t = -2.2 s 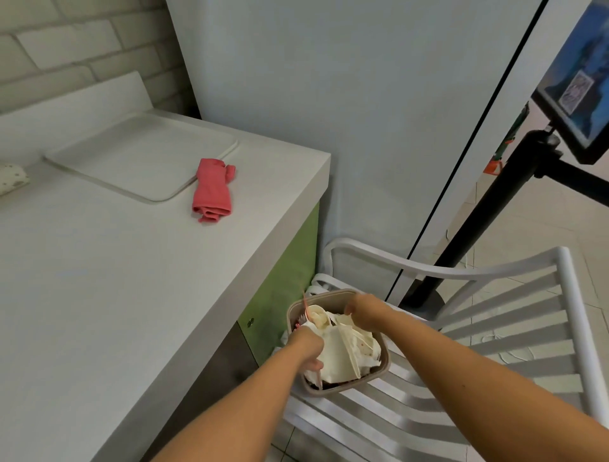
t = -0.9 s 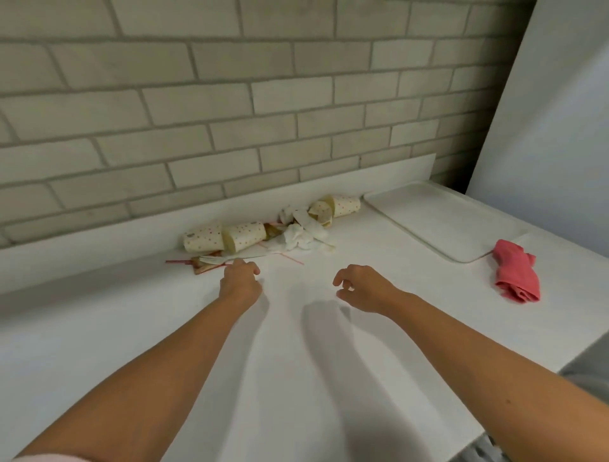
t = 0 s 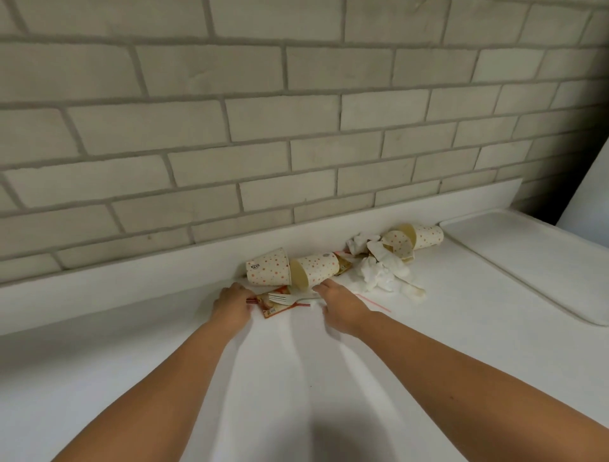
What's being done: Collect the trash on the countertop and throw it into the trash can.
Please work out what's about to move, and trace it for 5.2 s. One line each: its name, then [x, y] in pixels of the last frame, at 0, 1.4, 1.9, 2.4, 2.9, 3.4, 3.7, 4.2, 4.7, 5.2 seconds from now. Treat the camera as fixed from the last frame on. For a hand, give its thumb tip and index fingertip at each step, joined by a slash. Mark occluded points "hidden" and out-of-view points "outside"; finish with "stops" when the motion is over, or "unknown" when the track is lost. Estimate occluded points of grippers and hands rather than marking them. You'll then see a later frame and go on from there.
red striped straws: [255, 301] [269, 299] [301, 268] [430, 300] outside outside outside outside outside hidden
red-edged sauce packet: [274, 304] [318, 300] [343, 301] [468, 327] outside outside hidden hidden hidden hidden
white plastic fork: [293, 298] [312, 272] [342, 269] [469, 283] outside outside outside hidden hidden hidden
left hand: [248, 301]/[252, 294] [254, 312]/[259, 315] [293, 266]/[300, 295] [413, 297]/[425, 320] outside outside outside outside outside outside
right hand: [330, 306]/[312, 285] [320, 280]/[323, 283] [348, 285]/[349, 290] [471, 303]/[480, 318] outside outside outside outside outside outside

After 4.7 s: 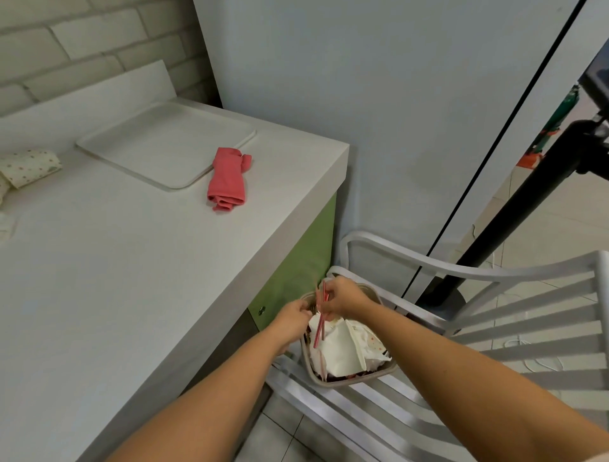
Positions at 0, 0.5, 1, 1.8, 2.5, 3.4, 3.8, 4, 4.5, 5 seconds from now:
left hand: [308, 311]/[310, 303] [297, 290]/[297, 274] [201, 226]/[210, 219] outside outside outside outside outside outside outside
right hand: [320, 308]/[320, 308] [311, 355]/[310, 337] [246, 290]/[259, 286] outside outside outside outside outside outside outside

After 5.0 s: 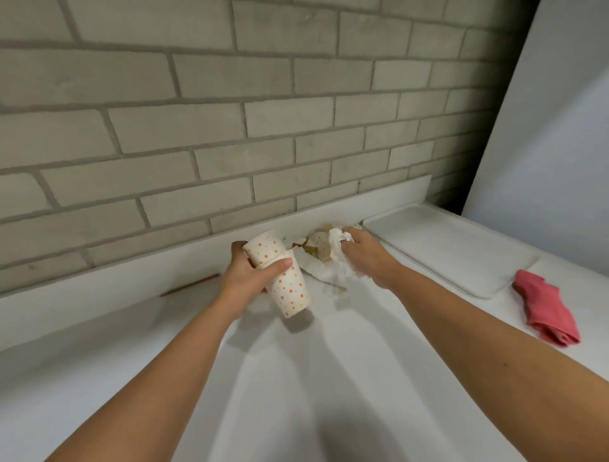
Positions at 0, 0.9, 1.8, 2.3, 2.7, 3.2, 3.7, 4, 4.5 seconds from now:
polka-dot paper cup: [265, 250] outside outside outside outside outside outside hidden hidden
polka-dot paper cup: [288, 287] outside outside outside outside outside outside hidden hidden
large crumpled white tissue: [342, 250] outside outside hidden hidden hidden hidden hidden hidden
left hand: [292, 261]/[259, 247] outside outside outside outside outside [585, 365]/[589, 348] [424, 326]/[425, 312] [278, 305]/[287, 293]
right hand: [346, 243]/[338, 249] outside outside outside outside outside outside [484, 345]/[481, 347] [359, 311]/[356, 306]

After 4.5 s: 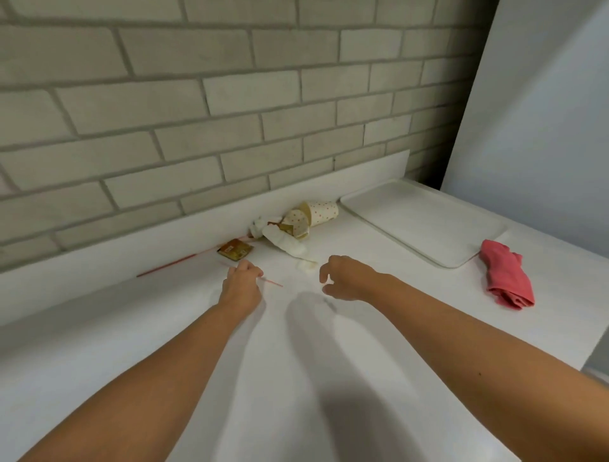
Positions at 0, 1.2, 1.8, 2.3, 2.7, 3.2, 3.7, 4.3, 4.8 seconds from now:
long white napkin: [285, 242] [263, 260] [227, 255] [237, 268] [255, 241] [266, 272] [274, 281] [337, 294] [531, 304]
gold and orange sauce packet: [235, 250] [235, 250] [232, 246] [252, 272] [261, 261] [284, 279] [291, 287] [355, 313] [549, 341]
thin pink straw: [266, 280] hidden [185, 252] [203, 275] [222, 265] [237, 268] [238, 276] [284, 265] [499, 272]
red straw: [167, 265] [167, 265] [167, 265] [199, 278] [191, 284] [228, 255] [227, 274] [275, 271] [479, 284]
left hand: [250, 280]/[260, 269] [215, 282]/[217, 275] [175, 266]/[174, 264] [185, 281]/[183, 288] [179, 289]/[181, 291] [223, 271]/[221, 270] [219, 289]/[215, 290] [257, 288]/[264, 286] [480, 293]/[499, 310]
right hand: [325, 283]/[324, 279] [276, 259]/[275, 255] [228, 255]/[233, 242] [239, 274]/[244, 256] [252, 254]/[256, 252] [270, 280]/[275, 261] [285, 289]/[284, 276] [346, 314]/[349, 311] [518, 328]/[529, 324]

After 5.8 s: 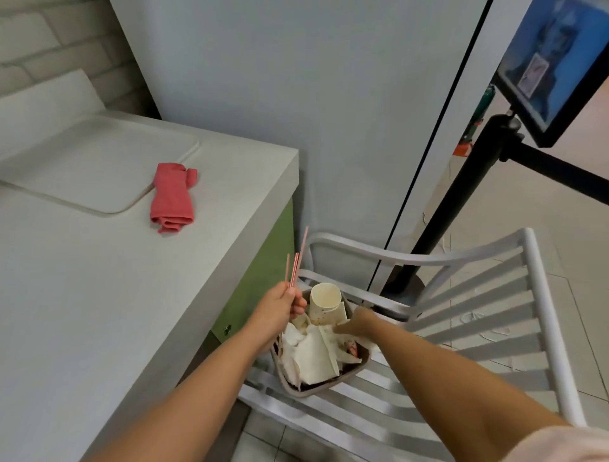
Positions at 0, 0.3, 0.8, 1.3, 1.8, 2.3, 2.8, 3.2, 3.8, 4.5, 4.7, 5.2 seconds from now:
thin pink straw: [301, 255] [300, 259] [307, 266] [326, 280] hidden hidden hidden hidden hidden hidden hidden hidden
red straw: [293, 273] [293, 280] [298, 283] [330, 307] hidden hidden hidden hidden hidden hidden hidden hidden
left hand: [291, 289]/[303, 298] [290, 295]/[303, 304] [294, 296]/[305, 306] [320, 297]/[317, 288] [309, 296]/[306, 281] [283, 272]/[283, 258] [90, 249]/[96, 244] outside outside outside outside outside
right hand: [333, 329]/[349, 319] [333, 314]/[343, 304] [314, 264]/[311, 259] [322, 284]/[323, 286] [346, 342]/[344, 340] [324, 307]/[323, 299] [145, 280]/[157, 277] outside outside outside outside outside

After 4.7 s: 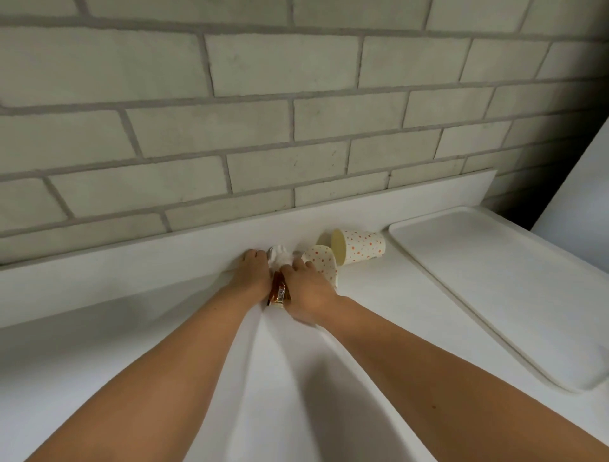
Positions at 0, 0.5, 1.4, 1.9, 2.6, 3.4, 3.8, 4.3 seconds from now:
gold and orange sauce packet: [279, 290] [317, 275] [378, 301] [503, 363] outside outside outside outside
flattened polka-dot paper cup: [322, 264] [314, 297] [356, 321] [470, 390] outside outside outside outside
small crumpled white tissue: [279, 257] [286, 273] [303, 296] [370, 317] outside outside outside outside
thin pink straw: hidden hidden [313, 288] [393, 318] hidden outside outside outside
left hand: [266, 264]/[262, 258] [276, 285]/[270, 283] [282, 315]/[278, 309] [357, 331]/[345, 327] outside outside outside outside
right hand: [287, 294]/[283, 270] [310, 267]/[322, 269] [370, 325]/[372, 298] [517, 401]/[492, 356] outside outside outside outside

